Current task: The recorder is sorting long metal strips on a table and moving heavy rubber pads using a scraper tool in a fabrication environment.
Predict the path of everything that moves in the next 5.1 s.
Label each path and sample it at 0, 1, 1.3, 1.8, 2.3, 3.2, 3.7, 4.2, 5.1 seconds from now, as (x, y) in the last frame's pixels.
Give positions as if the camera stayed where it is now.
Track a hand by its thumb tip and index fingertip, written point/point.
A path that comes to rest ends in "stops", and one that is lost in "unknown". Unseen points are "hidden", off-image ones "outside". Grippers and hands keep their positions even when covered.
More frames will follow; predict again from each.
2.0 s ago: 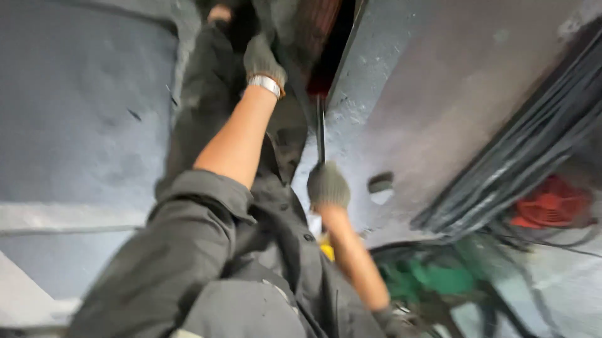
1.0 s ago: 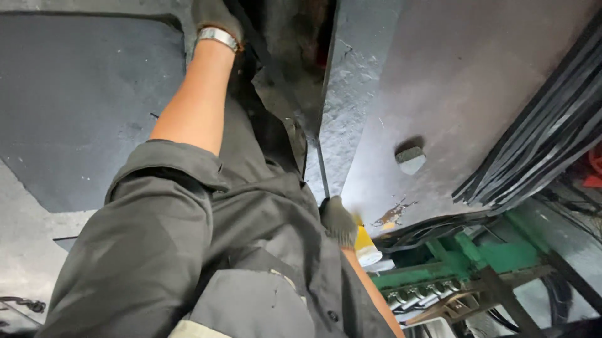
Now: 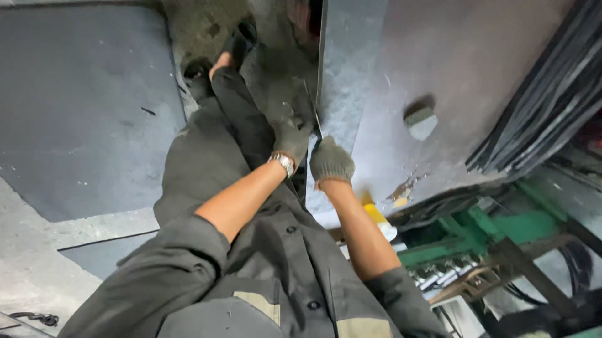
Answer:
long knife with wrapped handle: (320, 131) (318, 163) (317, 175) (312, 196) (315, 230) (311, 218) (312, 218) (310, 230) (300, 225)
long narrow rubber strip: (299, 99) (286, 97) (280, 114) (271, 132) (266, 135) (295, 180) (286, 176) (296, 178) (275, 185)
left hand: (312, 120)/(303, 111) (291, 137)/(284, 135) (277, 132)/(275, 129) (258, 134)/(256, 131) (240, 136)/(236, 124) (304, 199)/(298, 191) (296, 194)/(292, 188) (302, 212)/(296, 206) (288, 206)/(288, 203)
right hand: (321, 144)/(326, 148) (318, 186)/(324, 189) (319, 194)/(323, 196) (314, 210)/(319, 213) (315, 235)/(321, 237) (312, 230)/(318, 229) (312, 248)/(316, 242) (312, 241)/(317, 242) (300, 236)/(304, 234)

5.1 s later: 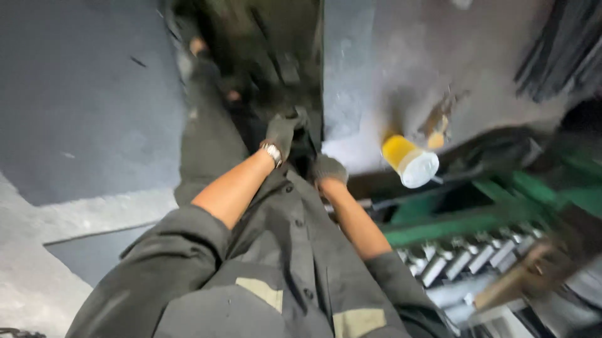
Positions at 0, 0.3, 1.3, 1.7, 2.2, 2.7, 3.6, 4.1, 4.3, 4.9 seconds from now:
long knife with wrapped handle: (314, 152) (290, 117) hidden hidden hidden hidden hidden hidden hidden outside
long narrow rubber strip: (282, 84) (282, 80) outside hidden hidden outside outside hidden hidden hidden
left hand: (300, 114)/(300, 114) (280, 96)/(285, 90) unknown
right hand: (315, 165)/(320, 165) (305, 130)/(305, 132) unknown

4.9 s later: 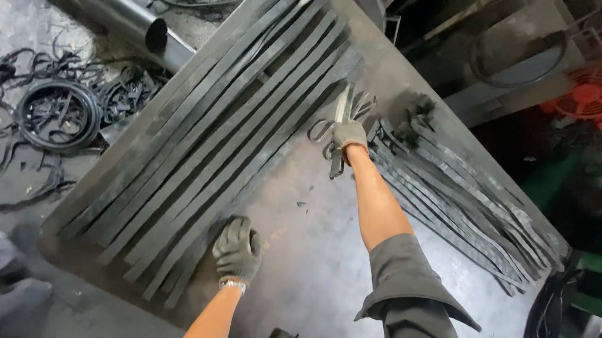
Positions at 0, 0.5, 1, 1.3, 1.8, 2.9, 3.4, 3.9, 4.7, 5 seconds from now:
long knife with wrapped handle: (341, 127) (339, 117) (346, 115) (302, 281) outside outside outside outside outside outside
left hand: (256, 233)/(247, 219) (256, 230)/(246, 215) (253, 231)/(245, 220) (249, 245)/(243, 233) (221, 320)/(213, 307) outside outside outside outside outside
right hand: (339, 131)/(341, 133) (335, 117)/(338, 119) (335, 125)/(337, 128) (290, 298)/(287, 302) outside outside outside outside outside outside

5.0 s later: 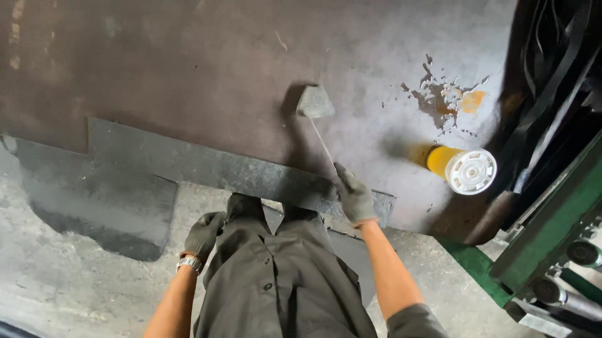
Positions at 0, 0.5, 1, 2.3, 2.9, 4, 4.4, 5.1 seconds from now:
long knife with wrapped handle: (333, 164) (327, 90) (332, 173) (248, 163) (247, 169) stops
wide dark rubber slab: (245, 175) (245, 175) (245, 175) (269, 161) (264, 161) (259, 173) (259, 170) (239, 166)
left hand: (221, 214)/(223, 216) (217, 220)/(216, 223) (220, 217)/(221, 220) (162, 162)/(168, 164) (144, 163)/(157, 168) (88, 156)/(78, 131) (87, 167)/(82, 143) (86, 137)/(88, 127)
right hand: (335, 175)/(333, 170) (332, 109)/(330, 97) (337, 186)/(333, 174) (247, 183)/(243, 165) (326, 200)/(312, 202) (307, 200)/(302, 206) stops

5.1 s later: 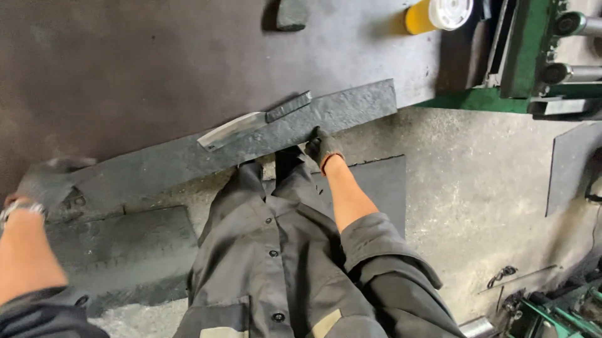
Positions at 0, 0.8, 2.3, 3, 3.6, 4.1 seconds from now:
wide dark rubber slab: (240, 146) (242, 148) (256, 144) (262, 140) (267, 139) (268, 138)
left hand: (90, 177)/(85, 168) (157, 181)/(172, 174) (250, 155)/(247, 152) (245, 154)/(251, 154) (250, 152)/(254, 154) (252, 152)/(256, 153)
right hand: (319, 127)/(319, 135) (335, 126)/(325, 130) (348, 128)/(341, 128) (347, 124)/(346, 136) stops

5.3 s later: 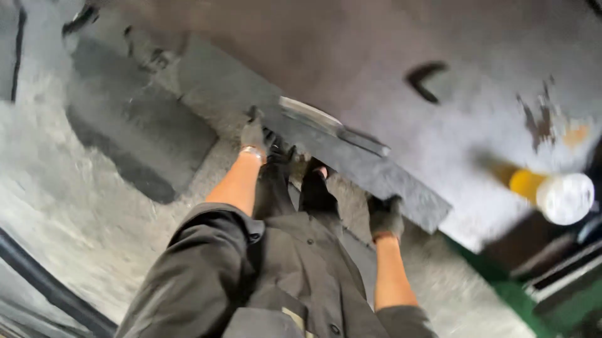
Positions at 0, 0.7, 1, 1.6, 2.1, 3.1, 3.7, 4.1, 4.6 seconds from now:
wide dark rubber slab: (310, 136) (290, 118) (282, 120) (274, 117) (283, 119) (301, 125) (299, 125) (327, 147) (325, 143)
left hand: (257, 110)/(262, 115) (228, 90)/(234, 105) (238, 99)/(245, 116) (233, 97)/(241, 109) (250, 106)/(252, 127) (304, 142)/(303, 142) (323, 150)/(320, 151) (330, 154)/(324, 157) (328, 154)/(324, 155)
right hand: (398, 203)/(390, 195) (329, 171)/(322, 181) (292, 152)/(290, 164) (279, 152)/(275, 164) (283, 155)/(279, 167) (353, 206)/(344, 211) (399, 207)/(395, 203) (410, 206)/(403, 203) (410, 205)/(402, 200)

